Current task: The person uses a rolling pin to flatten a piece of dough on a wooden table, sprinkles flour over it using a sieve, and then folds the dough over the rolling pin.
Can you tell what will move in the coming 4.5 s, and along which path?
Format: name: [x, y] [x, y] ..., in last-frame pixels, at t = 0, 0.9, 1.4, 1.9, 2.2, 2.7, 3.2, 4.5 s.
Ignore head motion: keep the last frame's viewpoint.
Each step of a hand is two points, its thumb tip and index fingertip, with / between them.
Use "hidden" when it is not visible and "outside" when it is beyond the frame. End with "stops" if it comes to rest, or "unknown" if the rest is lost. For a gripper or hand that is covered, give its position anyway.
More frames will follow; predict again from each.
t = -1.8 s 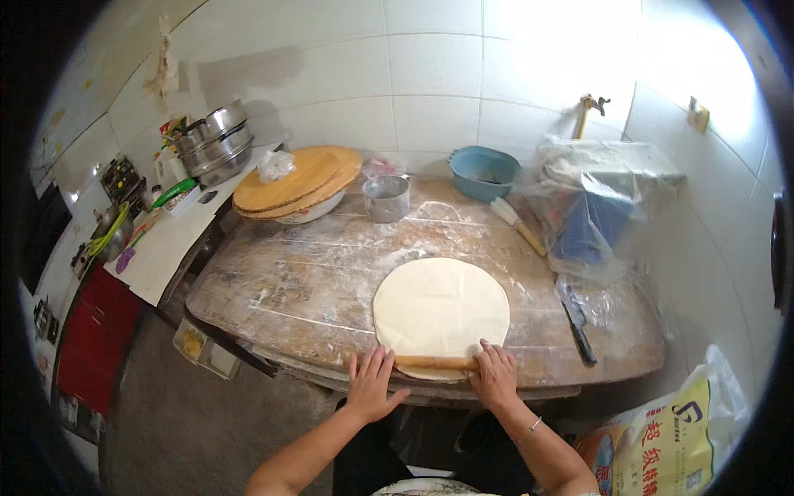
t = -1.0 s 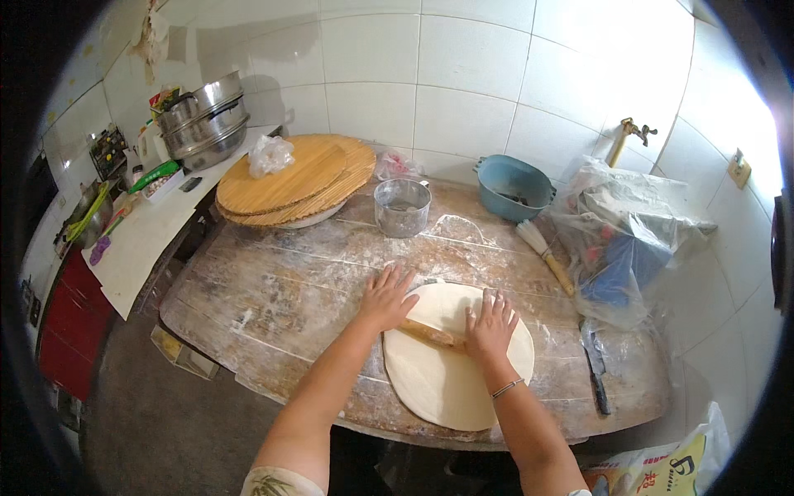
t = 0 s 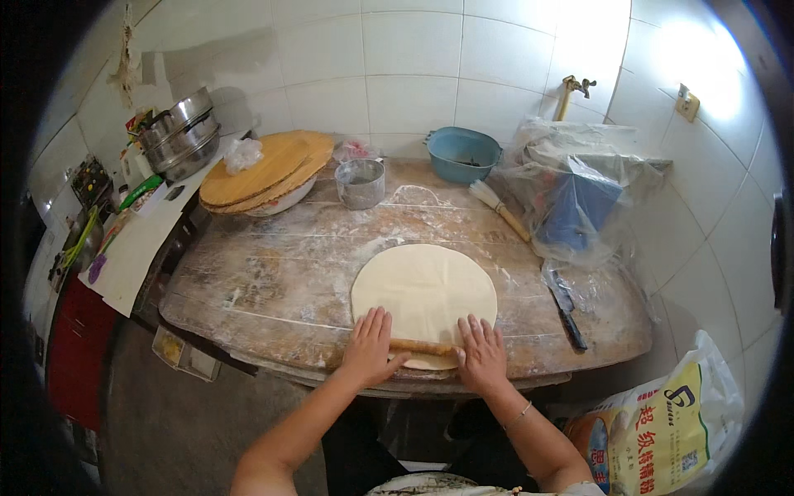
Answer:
wooden rolling pin: [422, 347] [430, 361] [460, 333] [465, 326] [463, 350] [463, 283] [459, 277] [409, 241]
left hand: [407, 353]/[387, 314] [407, 381]/[388, 336] [443, 326]/[435, 292] [451, 316]/[434, 281] [441, 371]/[431, 328] [441, 273]/[430, 248] [440, 263]/[427, 238] [386, 225]/[378, 217]
right hand: [458, 350]/[464, 322] [464, 373]/[471, 353] [491, 317]/[506, 293] [487, 310]/[508, 287] [489, 360]/[500, 335] [491, 261]/[498, 244] [485, 256]/[502, 242] [433, 212]/[446, 202]

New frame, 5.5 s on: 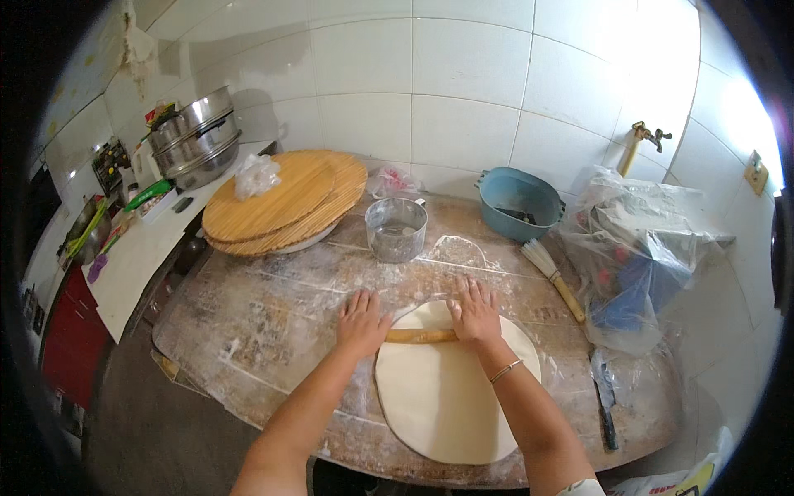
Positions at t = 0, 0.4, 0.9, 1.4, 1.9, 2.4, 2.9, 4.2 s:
wooden rolling pin: [419, 336] [419, 323] [404, 404] [413, 366] [412, 373] [446, 406] [478, 324] [497, 377]
left hand: [389, 314]/[373, 292] [391, 295]/[378, 271] [369, 425]/[349, 385] [383, 349]/[364, 318] [387, 360]/[364, 327] [406, 419]/[394, 376] [453, 292]/[447, 268] [475, 370]/[473, 334]
right hand: [452, 304]/[460, 278] [448, 297]/[476, 274] [444, 413]/[454, 394] [447, 332]/[460, 302] [440, 359]/[462, 330] [476, 421]/[494, 400] [519, 293]/[531, 275] [525, 369]/[552, 346]

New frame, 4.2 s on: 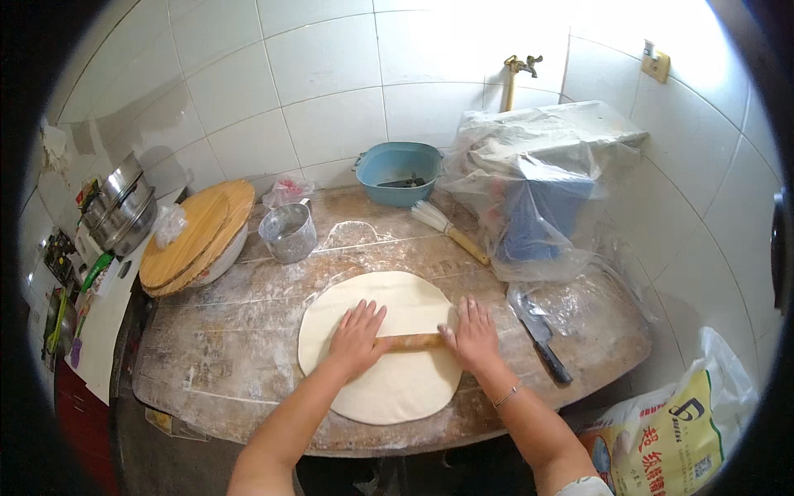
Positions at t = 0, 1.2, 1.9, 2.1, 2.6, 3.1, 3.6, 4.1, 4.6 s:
wooden rolling pin: [416, 342] [397, 387] [429, 353] [430, 351] [436, 346] [470, 336] [473, 351] [488, 328] [521, 329]
round sheet of dough: [382, 347] [382, 347] [375, 338] [364, 344] [355, 355] [376, 357] stops
metal flour sieve cup: [288, 233] [288, 233] [288, 233] [288, 233] [288, 233] [288, 233] [288, 234] [291, 282] [329, 322]
left hand: [389, 340]/[379, 307] [371, 394]/[357, 369] [316, 321]/[312, 323] [288, 340]/[290, 342] [338, 383]/[343, 375] [323, 388]/[335, 387] [292, 259]/[286, 239] [289, 316]/[286, 314] [313, 367]/[313, 361]
right hand: [441, 328]/[465, 298] [438, 393]/[450, 372] [455, 381]/[470, 372] [461, 379]/[474, 372] [467, 376]/[479, 368] [500, 369]/[510, 360] [508, 385]/[517, 371] [512, 371]/[525, 348] [438, 338]/[447, 305]

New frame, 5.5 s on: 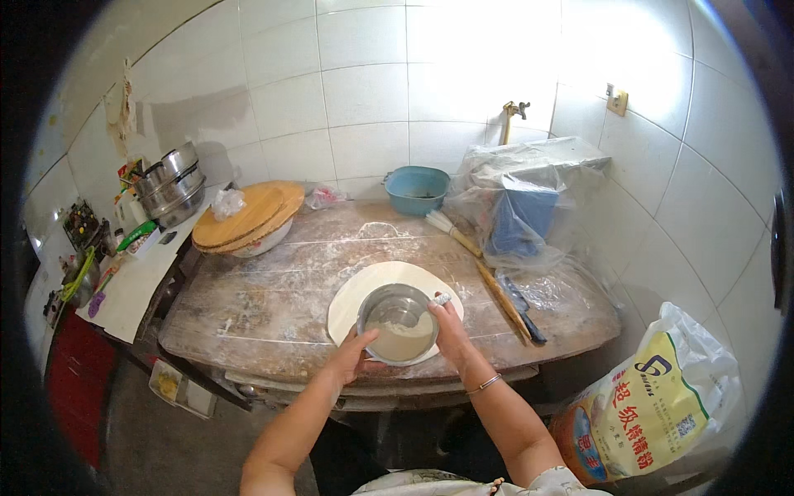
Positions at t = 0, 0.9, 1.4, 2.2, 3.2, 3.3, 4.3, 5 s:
metal flour sieve cup: [398, 325] [411, 316] [307, 279] [300, 284] [388, 311] [385, 312] [322, 244] [343, 241]
left hand: [376, 326]/[369, 321] [389, 318]/[366, 317] [295, 287]/[296, 297] [286, 294]/[292, 303] [364, 315]/[351, 315] [363, 316]/[350, 316] [312, 250]/[319, 261] [327, 244]/[327, 256]
right hand: [430, 304]/[437, 291] [394, 326]/[396, 324] [402, 242]/[400, 242] [418, 269]/[412, 268] [381, 340]/[375, 338] [382, 340]/[376, 338] [434, 237]/[429, 233] [405, 304]/[422, 281]

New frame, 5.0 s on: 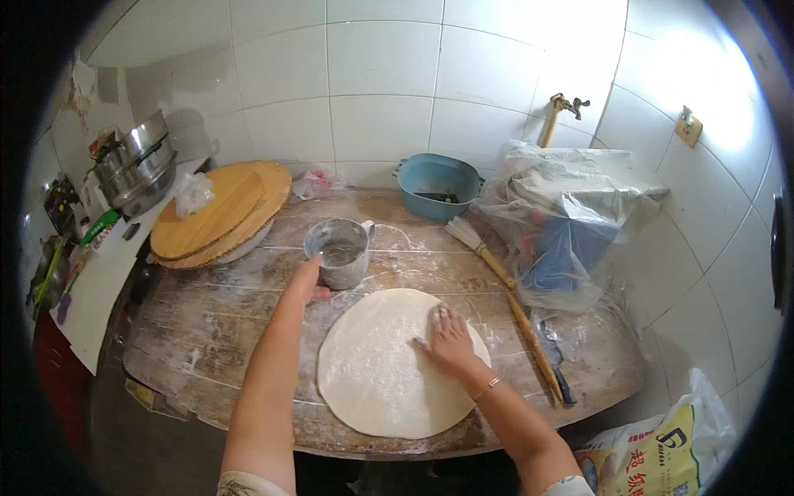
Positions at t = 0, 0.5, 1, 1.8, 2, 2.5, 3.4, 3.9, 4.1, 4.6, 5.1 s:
left hand: [317, 250]/[316, 262] [334, 336]/[328, 320] [354, 366]/[347, 342] [467, 358]/[472, 329] [450, 322]/[437, 290] [355, 353]/[329, 323] [486, 356]/[480, 327] [376, 339]/[359, 310] [389, 381]/[373, 348] [380, 319]/[369, 297] [376, 302]/[373, 281]
right hand: [414, 340]/[436, 309] [383, 429]/[366, 396] [380, 373]/[387, 338] [468, 388]/[480, 360] [469, 389]/[481, 361] [468, 383]/[479, 356] [486, 377]/[496, 353] [480, 378]/[487, 359] [472, 379]/[482, 359] [477, 379]/[485, 360] [482, 382]/[490, 362]

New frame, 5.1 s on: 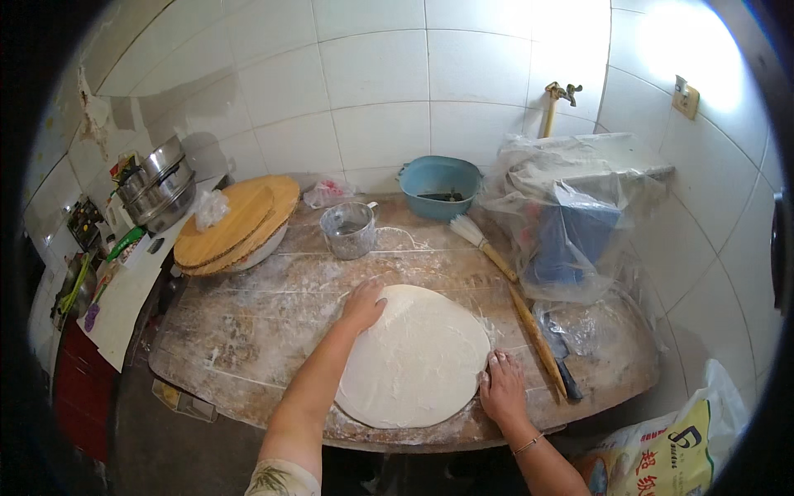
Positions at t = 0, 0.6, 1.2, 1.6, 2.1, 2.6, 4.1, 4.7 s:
round sheet of dough: [409, 356] [409, 356] [409, 356] [408, 359] [405, 359] [404, 381] [410, 361] [406, 358]
left hand: [384, 301]/[381, 282] [401, 396]/[386, 360] [370, 345]/[350, 318] [383, 308]/[374, 293] [379, 313]/[378, 304] [359, 378]/[370, 369] [386, 300]/[381, 298] [360, 362]/[358, 355]
right hand: [485, 376]/[493, 356] [456, 390]/[469, 358] [455, 376]/[462, 354] [463, 311]/[470, 311] [465, 319]/[463, 316] [480, 372]/[479, 368] [454, 312]/[455, 304] [524, 358]/[531, 350]

